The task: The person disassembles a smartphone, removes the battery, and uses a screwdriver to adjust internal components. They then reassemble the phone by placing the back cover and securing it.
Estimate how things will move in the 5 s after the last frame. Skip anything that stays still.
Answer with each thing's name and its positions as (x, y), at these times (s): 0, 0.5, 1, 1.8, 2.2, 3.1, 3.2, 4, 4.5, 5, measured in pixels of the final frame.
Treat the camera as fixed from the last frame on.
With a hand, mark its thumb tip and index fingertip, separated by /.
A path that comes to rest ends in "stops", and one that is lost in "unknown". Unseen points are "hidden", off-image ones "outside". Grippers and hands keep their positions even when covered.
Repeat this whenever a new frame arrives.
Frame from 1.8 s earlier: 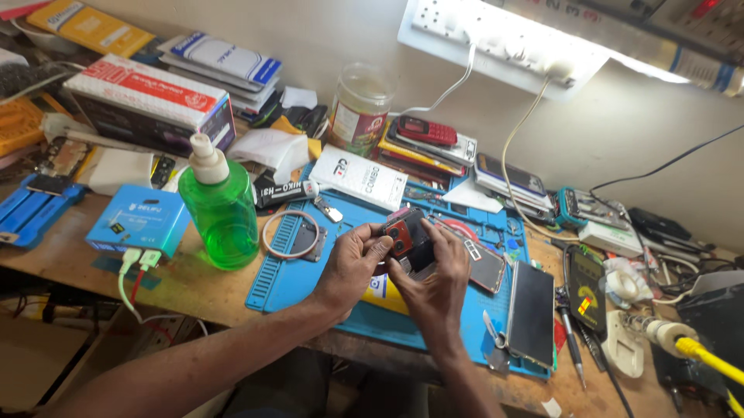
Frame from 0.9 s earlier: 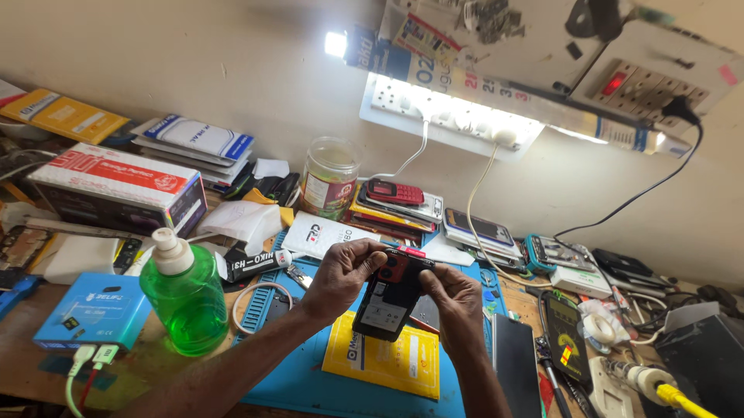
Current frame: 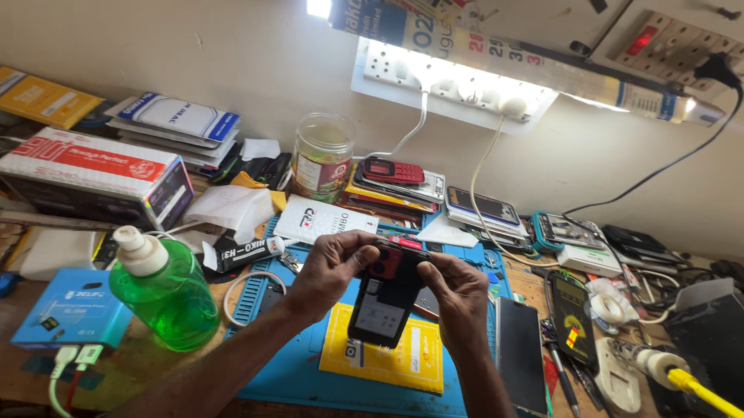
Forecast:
opened smartphone with orange camera module: (387, 294) (394, 313) (398, 315) (401, 307) (393, 313) (399, 315) (400, 315) (386, 317) (367, 312) (399, 342)
left hand: (379, 254)/(392, 248) (377, 262)/(389, 271) (380, 269)/(392, 277) (374, 268)/(403, 263) (374, 268)/(389, 252) (384, 276)/(389, 251) (384, 275)/(389, 251) (380, 274)/(406, 271) (393, 314)/(395, 313) (396, 348)/(391, 338)
right hand: (424, 270)/(419, 259) (425, 260)/(418, 264) (415, 268)/(412, 257) (404, 269)/(402, 256) (393, 282)/(392, 254) (398, 280)/(399, 253) (397, 280)/(400, 253) (401, 278)/(403, 255) (421, 300)/(418, 287) (418, 349)/(423, 333)

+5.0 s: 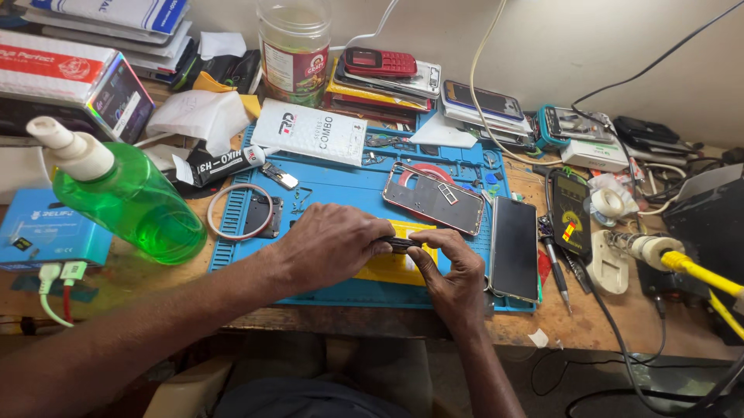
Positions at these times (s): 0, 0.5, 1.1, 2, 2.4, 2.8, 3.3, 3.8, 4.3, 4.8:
opened smartphone with orange camera module: (389, 245) (395, 245) (359, 263) (374, 288) (388, 277) (398, 285) (389, 267) (391, 247) (393, 250) (387, 246)
left hand: (387, 250)/(381, 241) (391, 246)/(381, 239) (381, 213)/(387, 226) (374, 221)/(381, 234) (370, 215)/(375, 221) (382, 221)/(384, 228) (368, 208)/(373, 215) (380, 269)/(387, 237) (373, 258)/(387, 237) (355, 263)/(345, 209)
right hand: (409, 251)/(414, 236) (406, 254)/(412, 235) (405, 236)/(403, 237) (410, 232)/(406, 246) (399, 239)/(393, 243) (395, 248)/(392, 248) (409, 267)/(402, 265) (412, 251)/(404, 246) (407, 253)/(406, 231) (388, 292)/(404, 228)

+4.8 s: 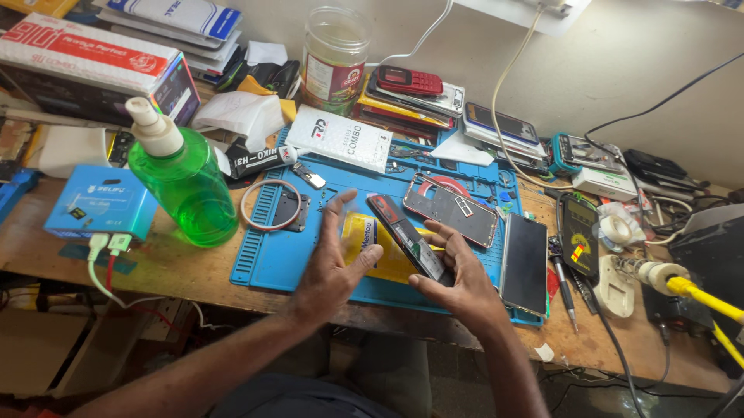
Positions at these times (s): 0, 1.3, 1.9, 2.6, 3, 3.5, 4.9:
opened smartphone with orange camera module: (409, 240) (400, 242) (405, 239) (403, 223) (398, 210) (420, 177) (404, 187)
left hand: (380, 250)/(374, 200) (390, 247)/(394, 232) (388, 235)/(383, 188) (380, 209)/(386, 194) (379, 196)/(384, 181) (409, 157)/(419, 139) (402, 154)/(409, 146)
right hand: (408, 283)/(426, 225) (404, 255)/(406, 239) (426, 256)/(431, 239) (418, 246)/(442, 218) (416, 229)/(428, 207) (442, 195)/(457, 174) (426, 182)/(421, 180)

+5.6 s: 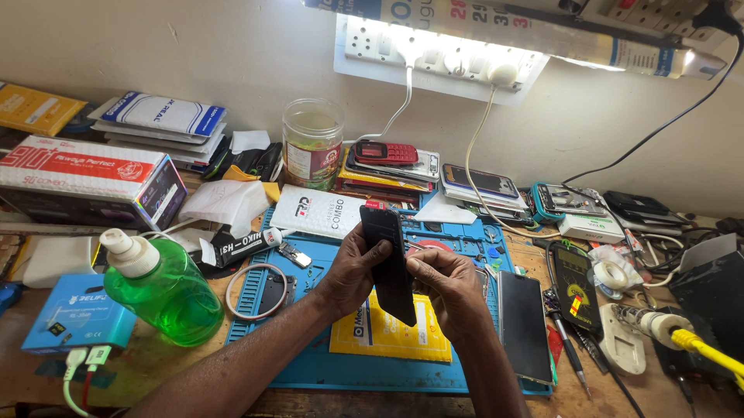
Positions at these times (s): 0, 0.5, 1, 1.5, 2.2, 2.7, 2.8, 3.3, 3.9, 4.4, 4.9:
opened smartphone with orange camera module: (388, 265) (389, 265) (390, 267) (390, 266) (393, 268) (394, 266) (394, 264) (393, 253) (424, 273) (400, 327) (399, 326)
red-edged phone back cover: (448, 312) (448, 312) (448, 312) (448, 312) (448, 312) (448, 312) (448, 312) (448, 312) (448, 312) (448, 312) (442, 295)
left hand: (387, 246)/(391, 230) (388, 245)/(390, 229) (387, 244)/(389, 233) (387, 245)/(389, 233) (390, 247)/(392, 235) (391, 246)/(394, 234) (392, 245)/(394, 233) (364, 215)/(389, 220) (316, 195)/(356, 183) (349, 348)/(359, 304) (394, 291)/(402, 257)
right hand: (415, 267)/(411, 265) (414, 261)/(409, 262) (415, 261)/(410, 264) (415, 262)/(409, 264) (419, 263)/(414, 265) (420, 263)/(414, 264) (421, 263)/(415, 263) (411, 268)/(412, 248) (433, 295)/(433, 276) (426, 368)/(403, 342) (470, 305)/(477, 271)

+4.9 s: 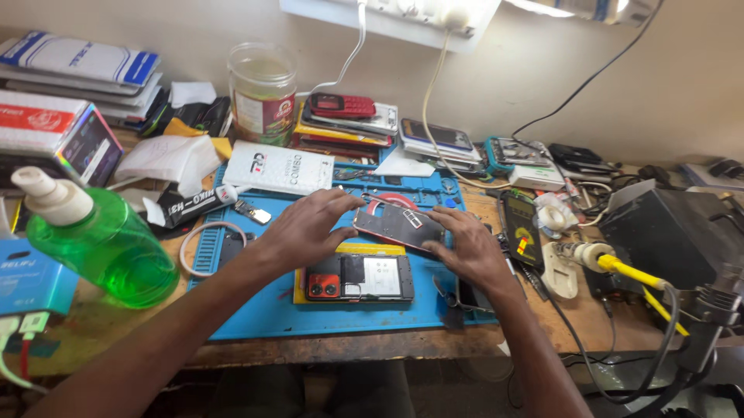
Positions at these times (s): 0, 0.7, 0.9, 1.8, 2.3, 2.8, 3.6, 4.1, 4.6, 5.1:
red-edged phone back cover: (399, 224) (349, 209) (336, 208) (321, 197) (312, 197) (335, 172) (271, 109) (267, 114) (307, 143) (272, 150)
small SIM card tray: (412, 218) (367, 200) (360, 201) hidden hidden (354, 233) stops
left hand: (352, 236)/(358, 203) (310, 204)/(315, 178) (297, 205)/(306, 173) (289, 207)/(293, 194) (275, 209)/(288, 200) (301, 180)/(306, 171) (230, 119)/(227, 113) (235, 122)/(236, 118) (261, 131)/(267, 122) (226, 139)/(286, 125)
right hand: (424, 247)/(430, 215) (384, 242)/(385, 185) (375, 242)/(374, 187) (384, 214)/(380, 199) (380, 221)/(376, 211) (394, 208)/(396, 193) (313, 241)/(300, 211) (324, 237)/(313, 204) (365, 177)/(364, 161) (434, 170)/(431, 172)

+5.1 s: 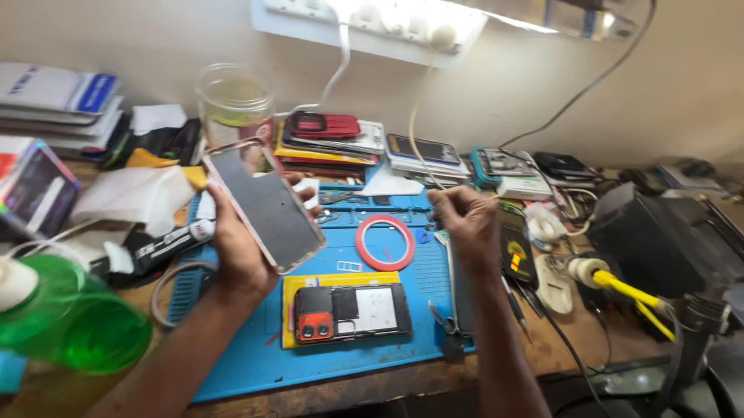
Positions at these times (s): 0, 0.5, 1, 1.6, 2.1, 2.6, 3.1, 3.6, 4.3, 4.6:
red-edged phone back cover: (264, 206) (279, 216) (303, 214) (324, 222) (282, 215) (278, 214) (275, 214) (282, 232) (299, 226) (302, 233)
white cleaning wipe: (391, 183) (391, 183) (391, 183) (391, 183) (393, 198) (312, 250) (284, 264) (293, 226) (307, 171) hidden
left hand: (212, 186)/(275, 165) (231, 189)/(291, 186) (272, 189)/(304, 168) (303, 205)/(324, 179) (236, 191)/(299, 188) (235, 190)/(296, 186) (225, 195)/(286, 184) (247, 196)/(297, 188) (264, 202)/(313, 204) (269, 202)/(318, 199)
right hand: (427, 203)/(424, 205) (402, 203)/(407, 200) (384, 226)/(382, 214) (392, 230)/(392, 218) (400, 202)/(406, 199) (326, 247)/(321, 242) (294, 269)/(286, 251) (263, 197)/(266, 181) (308, 173)/(303, 154) (293, 194)/(287, 173)

